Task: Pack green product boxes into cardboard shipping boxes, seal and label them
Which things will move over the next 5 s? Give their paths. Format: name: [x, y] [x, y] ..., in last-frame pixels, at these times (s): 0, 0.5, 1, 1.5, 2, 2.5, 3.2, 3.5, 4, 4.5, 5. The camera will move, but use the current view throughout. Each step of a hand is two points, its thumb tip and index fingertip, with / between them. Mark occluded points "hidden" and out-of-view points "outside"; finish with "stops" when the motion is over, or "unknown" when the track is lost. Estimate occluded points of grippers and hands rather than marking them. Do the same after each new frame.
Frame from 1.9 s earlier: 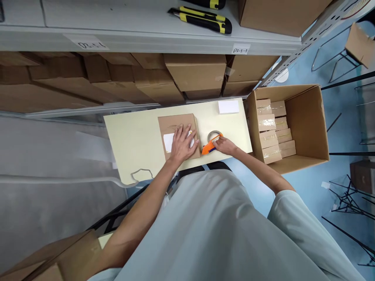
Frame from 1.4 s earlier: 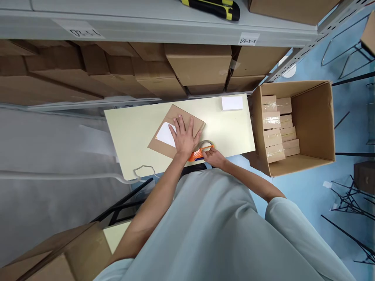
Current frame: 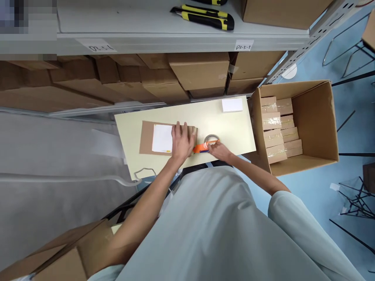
small cardboard shipping box with white label: [167, 138] [165, 136] [178, 136] [175, 134] [178, 134] stops
orange and blue tape dispenser: [206, 145] [211, 156] [215, 132] [212, 142] [217, 140] [209, 118] outside outside outside stops
left hand: [194, 134]/[188, 123] [193, 143]/[195, 134] [201, 154]/[206, 148] [200, 145]/[187, 130] [200, 147]/[189, 130] [195, 139]/[188, 127] [117, 45]/[112, 12] [120, 74]/[116, 49] [166, 150]/[161, 146] [180, 156]/[173, 147] [180, 152]/[173, 144]
right hand: [211, 149]/[208, 145] [214, 161]/[215, 156] [219, 137]/[218, 131] [211, 149]/[215, 143] [214, 149]/[218, 144] [204, 125]/[213, 119] [121, 4]/outside [117, 1]/outside [208, 146]/[211, 143] unknown

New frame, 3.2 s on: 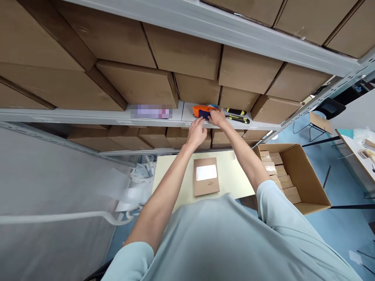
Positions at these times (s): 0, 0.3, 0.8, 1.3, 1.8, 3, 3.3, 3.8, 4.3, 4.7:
small cardboard shipping box with white label: [206, 176] [206, 176] [206, 176] [206, 174] [207, 173] [206, 175] [206, 175] [206, 177] [242, 182] [282, 181]
left hand: [205, 128]/[206, 119] [201, 138]/[200, 129] [196, 185]/[189, 183] [206, 190]/[199, 184] [207, 187]/[200, 181] [197, 187]/[194, 182] [198, 185]/[194, 181] [195, 185]/[194, 180] [227, 182]/[226, 175] [276, 179]/[270, 173]
right hand: [209, 116]/[209, 114] [210, 116]/[210, 109] [229, 182]/[229, 181] unknown

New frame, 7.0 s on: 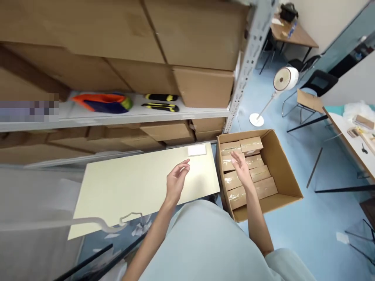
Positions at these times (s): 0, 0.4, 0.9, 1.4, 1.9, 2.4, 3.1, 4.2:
left hand: [189, 167]/[189, 169] outside unknown
right hand: [232, 160]/[231, 151] [94, 265]/[103, 229] unknown

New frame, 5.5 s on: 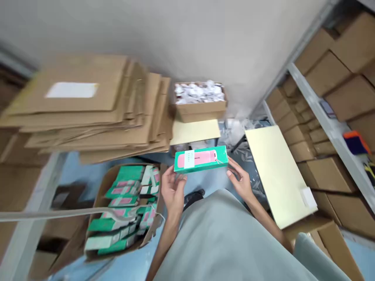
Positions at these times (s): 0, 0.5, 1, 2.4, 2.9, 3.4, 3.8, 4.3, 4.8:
green product box with pink picture: [201, 159] [298, 170] [303, 156] [301, 158] [304, 148] [303, 145] [300, 146] [300, 145] [300, 148]
left hand: [185, 176]/[175, 169] [278, 167]/[272, 156] [290, 150]/[287, 144] [287, 153]/[282, 145] [289, 147]/[282, 147] [291, 144]/[285, 147] [288, 152]/[285, 145] [290, 146]/[283, 145] [290, 149]/[284, 147]
right hand: [227, 172]/[224, 161] [310, 191]/[307, 183] [311, 171]/[309, 173] [311, 171]/[315, 171] [320, 146]/[320, 148] [318, 144]/[313, 147] [314, 145]/[310, 150] stops

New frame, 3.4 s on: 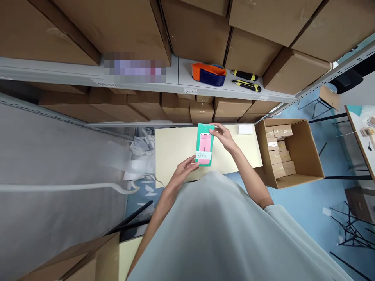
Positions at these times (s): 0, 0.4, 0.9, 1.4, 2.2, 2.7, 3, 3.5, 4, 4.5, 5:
left hand: [200, 162]/[199, 155] [209, 163]/[196, 152] [202, 163]/[195, 155] [206, 165]/[198, 155] [202, 166]/[195, 152] [204, 165]/[193, 152] [207, 165]/[199, 150] [204, 169]/[198, 155] [211, 167]/[197, 152] [205, 165]/[195, 151] [207, 165]/[199, 151]
right hand: [209, 130]/[209, 125] [208, 131]/[211, 127] [209, 134]/[211, 125] [210, 137]/[211, 130] [209, 137]/[212, 126] [208, 137]/[213, 130] [205, 137]/[211, 130] [210, 141]/[212, 129] [209, 139]/[213, 132] [212, 140]/[215, 130] [211, 143]/[214, 130]

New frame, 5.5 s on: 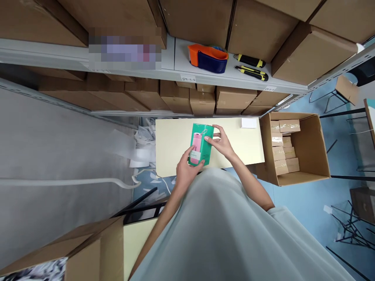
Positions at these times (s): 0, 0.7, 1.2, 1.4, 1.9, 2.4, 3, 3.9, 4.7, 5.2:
green product box with pink picture: [201, 144] [195, 146] [167, 139] [165, 134] stops
left hand: [204, 160]/[194, 146] [192, 160]/[186, 147] [167, 150]/[158, 140] [165, 145]/[156, 136] [158, 144]/[152, 135] [107, 189]/[99, 179] outside outside unknown
right hand: [203, 138]/[211, 125] [196, 139]/[203, 127] [163, 139]/[168, 129] [160, 135]/[164, 127] [167, 136]/[168, 131] [158, 155]/[157, 150] outside outside unknown

